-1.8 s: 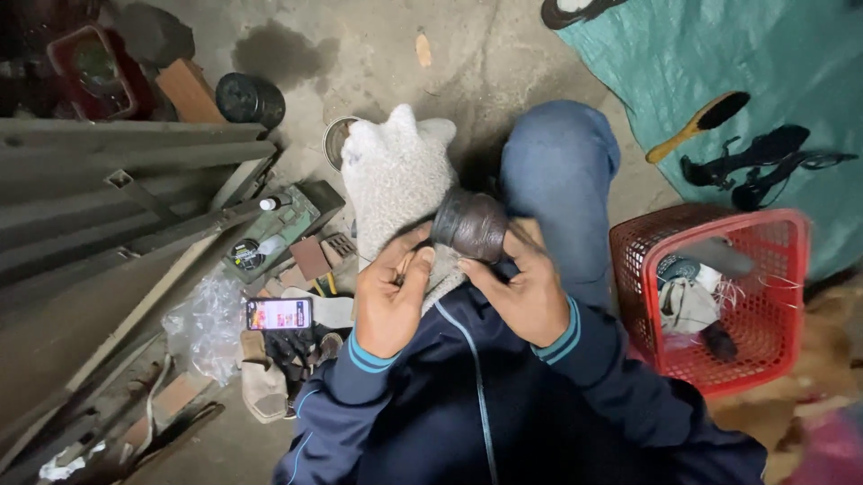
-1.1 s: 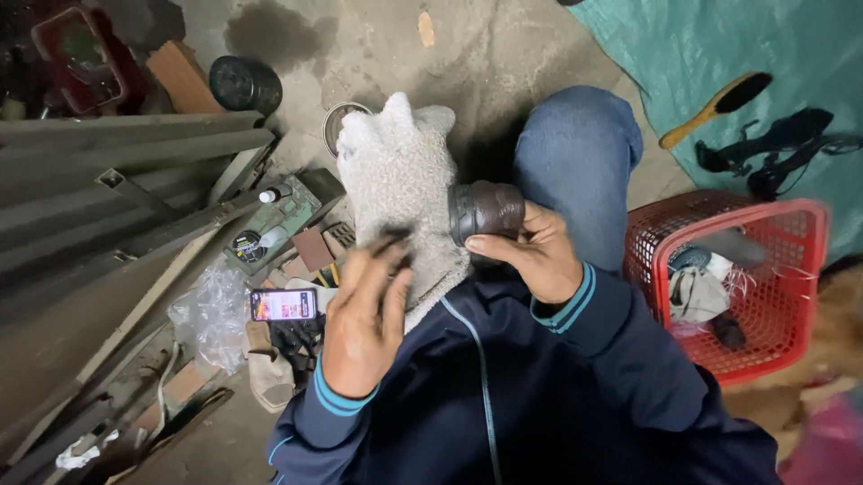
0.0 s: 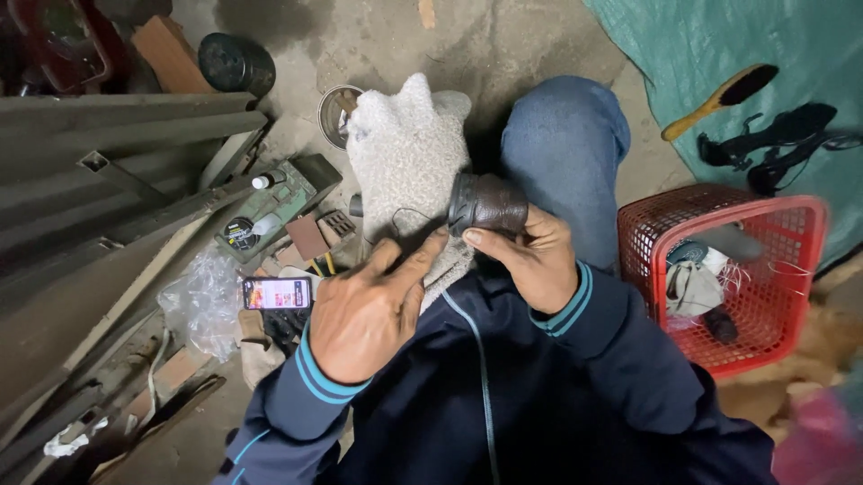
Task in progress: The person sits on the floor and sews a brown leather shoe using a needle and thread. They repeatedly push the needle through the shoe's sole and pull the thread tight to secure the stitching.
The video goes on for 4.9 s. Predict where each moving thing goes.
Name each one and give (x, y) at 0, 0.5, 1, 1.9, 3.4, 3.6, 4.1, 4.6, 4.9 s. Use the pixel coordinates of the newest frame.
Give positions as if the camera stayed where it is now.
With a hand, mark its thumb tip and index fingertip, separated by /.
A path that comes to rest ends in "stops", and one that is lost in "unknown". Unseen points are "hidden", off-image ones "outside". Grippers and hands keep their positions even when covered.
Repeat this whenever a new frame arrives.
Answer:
brown leather shoe: (487, 207) (490, 208) (496, 206) (472, 207) (406, 234) (422, 231) (461, 219) (476, 215) (481, 219)
sewing awl needle: (419, 238) (434, 221) (446, 213) (421, 206) (354, 251) (357, 237) hidden hidden hidden
left hand: (412, 271)/(451, 235) (422, 253)/(451, 243) (434, 237)/(464, 232) (418, 221)/(424, 226) (341, 260)/(356, 254) (359, 250)/(372, 247) (403, 229)/(371, 260) (424, 229)/(432, 228) (440, 219)/(430, 230)
right hand: (469, 234)/(474, 213) (467, 229)/(478, 214) (475, 227)/(483, 209) (476, 243)/(480, 232) (430, 248)/(420, 256) (424, 230)/(417, 231) (461, 221)/(458, 198) (467, 219)/(460, 202) (513, 217)/(505, 209)

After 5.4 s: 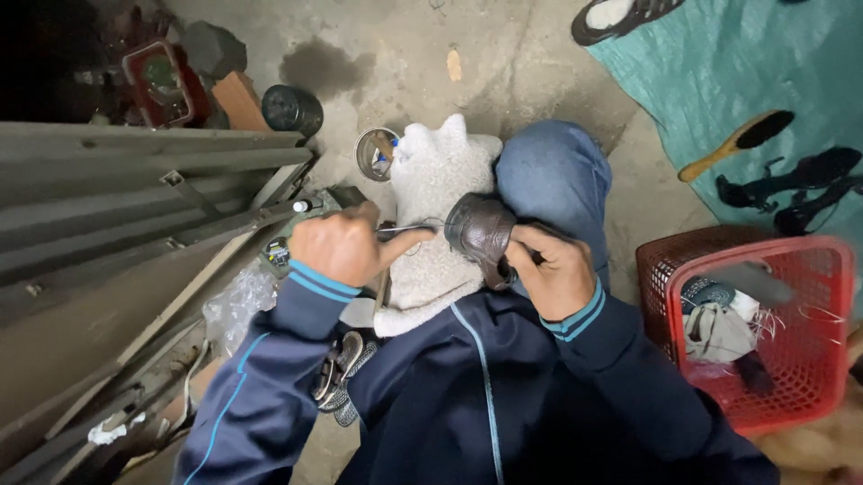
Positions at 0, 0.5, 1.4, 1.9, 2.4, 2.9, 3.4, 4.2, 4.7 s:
brown leather shoe: (481, 234) (498, 241) (480, 231) (478, 230) (500, 236) stops
sewing awl needle: (390, 230) (401, 250) (398, 270) (393, 286) hidden hidden hidden hidden hidden
thin black thread: (426, 224) (432, 232) (431, 219) (418, 220) (451, 249) (390, 256) (418, 246) (400, 249) (404, 243)
left hand: (425, 240)/(365, 236) (449, 256)/(389, 261) (427, 270)/(414, 276) (413, 260)/(388, 298) (452, 248)/(458, 245) (200, 335)/(206, 365) (343, 270)/(330, 266) (460, 258)/(476, 248) (460, 252)/(474, 246)
right hand: (512, 231)/(498, 229) (670, 223)/(654, 216) (457, 253)/(457, 195) (455, 242)/(451, 202) (475, 250)/(480, 193) (538, 262)/(534, 238) (650, 235)/(647, 207) (584, 228)/(571, 255) (576, 270)/(579, 287)

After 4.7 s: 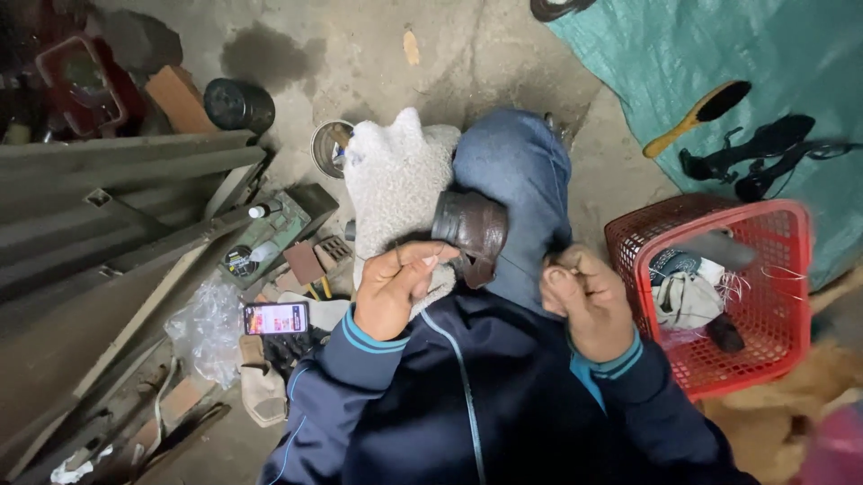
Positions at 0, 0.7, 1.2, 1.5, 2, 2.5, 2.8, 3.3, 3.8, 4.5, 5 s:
brown leather shoe: (471, 233) (471, 233) (463, 237) (453, 229) (455, 224) (454, 225) (456, 225) (465, 226) (467, 222) stops
sewing awl needle: hidden hidden hidden hidden (375, 268) (382, 256) (381, 255) (400, 240) (415, 226) (422, 228) hidden
thin black thread: (371, 256) (393, 242) (391, 234) (389, 229) (386, 219) (386, 219) (386, 219) (386, 219) hidden hidden hidden
left hand: (433, 258)/(447, 250) (424, 256)/(443, 251) (396, 265)/(412, 268) (398, 281)/(408, 250) (380, 303)/(383, 264) (370, 286)/(404, 263) (369, 287)/(404, 260) (383, 270)/(421, 256) (390, 247)/(425, 234) (411, 255)/(432, 254) (418, 253)/(441, 238)
right hand: (554, 272)/(558, 289) (505, 275)/(482, 262) (478, 290)/(495, 246) (446, 244)/(441, 224) (435, 251)/(439, 222) (428, 246)/(439, 218) (427, 247)/(440, 218) (444, 246)/(460, 219) (448, 239)/(463, 214) (447, 236)/(456, 222) (450, 236)/(455, 226)

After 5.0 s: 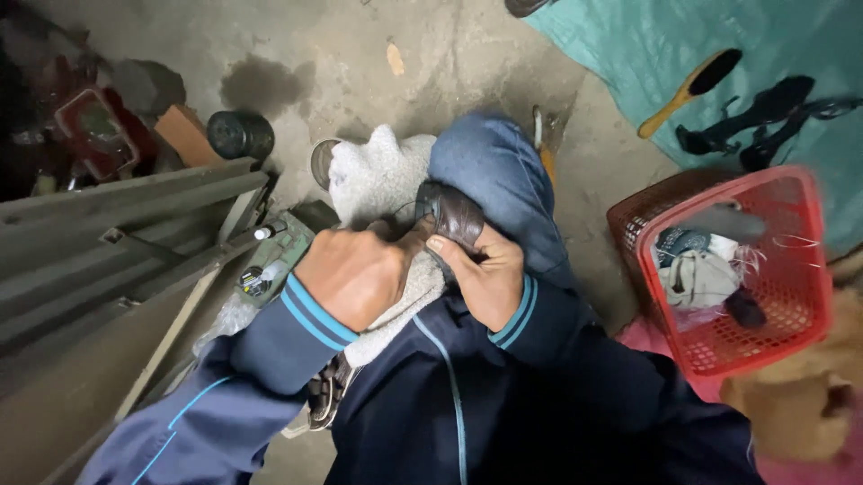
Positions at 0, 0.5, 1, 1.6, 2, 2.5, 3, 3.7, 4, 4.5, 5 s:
brown leather shoe: (450, 218) (443, 220) (401, 252) (402, 251) (415, 245) (417, 236) (422, 233) (417, 231) (427, 230) stops
sewing awl needle: hidden hidden hidden (337, 259) hidden hidden hidden hidden hidden hidden (336, 227)
thin black thread: hidden hidden (326, 292) (324, 309) hidden hidden hidden hidden hidden hidden (356, 278)
left hand: (401, 256)/(425, 239) (398, 252)/(418, 235) (315, 265)/(325, 250) (334, 264)/(335, 269) (361, 251)/(356, 259) (362, 253)/(358, 262) (369, 250)/(364, 252) (367, 248)/(360, 255) (370, 241)/(371, 249) (393, 223)/(369, 234) (379, 230)/(321, 233)
right hand: (433, 237)/(436, 227) (429, 244)/(435, 227) (607, 200)/(609, 186) (523, 271)/(510, 269) (515, 269)/(503, 263) (419, 223)/(408, 220) (431, 219)/(417, 215) (415, 227)/(411, 218) (420, 230)/(420, 229) (447, 224)/(444, 222) (450, 213)/(442, 212)

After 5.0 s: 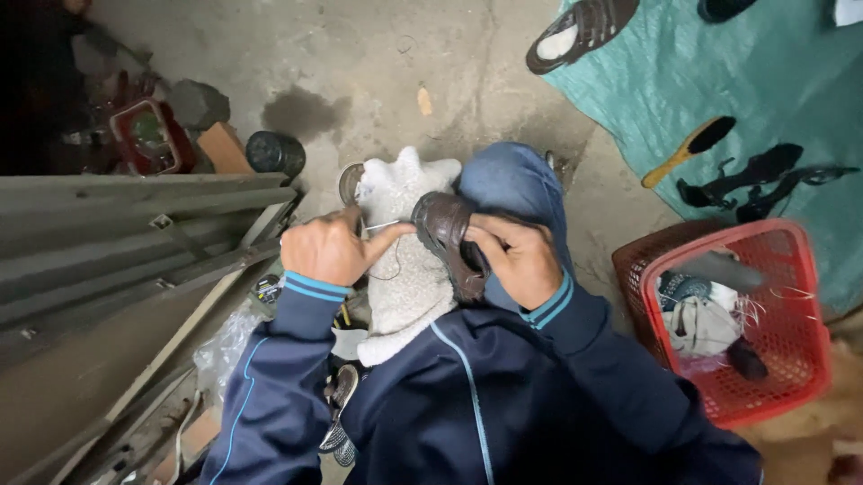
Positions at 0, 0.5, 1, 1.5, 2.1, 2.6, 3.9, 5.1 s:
brown leather shoe: (449, 240) (464, 240) (464, 240) (453, 238) (448, 238) (472, 238) stops
sewing awl needle: (369, 228) (368, 252) (353, 244) (392, 239) (372, 294) (313, 255) hidden hidden
thin black thread: (387, 269) (405, 230) (407, 234) (420, 219) (407, 240) (401, 240) (409, 237) (382, 250)
left hand: (409, 233)/(354, 233) (416, 260)/(370, 254) (388, 229)/(384, 229) (411, 234)/(416, 235) (392, 280)/(381, 319) (348, 227)/(328, 248) (284, 312)/(283, 332) (449, 249)/(466, 242)
right hand: (474, 224)/(467, 222) (606, 203)/(597, 197) (549, 203)/(545, 190) (437, 235)/(437, 196) (420, 231)/(417, 201) (507, 256)/(515, 261) (530, 228)/(536, 232) (513, 257)/(531, 286)

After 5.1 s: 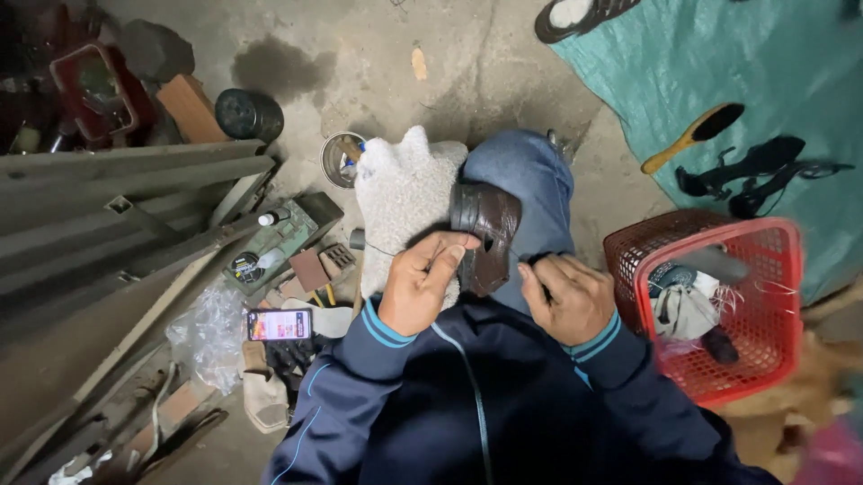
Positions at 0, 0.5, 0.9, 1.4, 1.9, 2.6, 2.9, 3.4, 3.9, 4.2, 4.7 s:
brown leather shoe: (485, 233) (485, 233) (459, 241) (466, 285) (462, 290) (475, 253) (482, 246) (472, 238) (471, 230) (482, 229) (479, 229)
sewing awl needle: hidden hidden hidden hidden hidden hidden hidden (342, 276) (425, 254) (432, 252) (424, 235)
thin black thread: (380, 251) (380, 253) hidden hidden hidden hidden (397, 241) stops
left hand: (455, 253)/(475, 246) (445, 256)/(467, 252) (420, 253)/(430, 234) (402, 319)/(400, 274) (412, 320)/(408, 275) (419, 260)/(421, 224) (441, 289)/(445, 258) (368, 278)/(352, 238) (399, 287)/(425, 258) (404, 286)/(430, 252) (401, 274)/(426, 241)
right hand: (524, 264)/(541, 293) (541, 270)/(559, 298) (462, 247)/(465, 232) (488, 269)/(472, 262) (489, 255)/(475, 244) (492, 224)/(480, 198) (498, 246)/(487, 222) (453, 266)/(462, 236) (449, 255)/(464, 226) (463, 242)/(466, 213) (459, 240)/(467, 218)

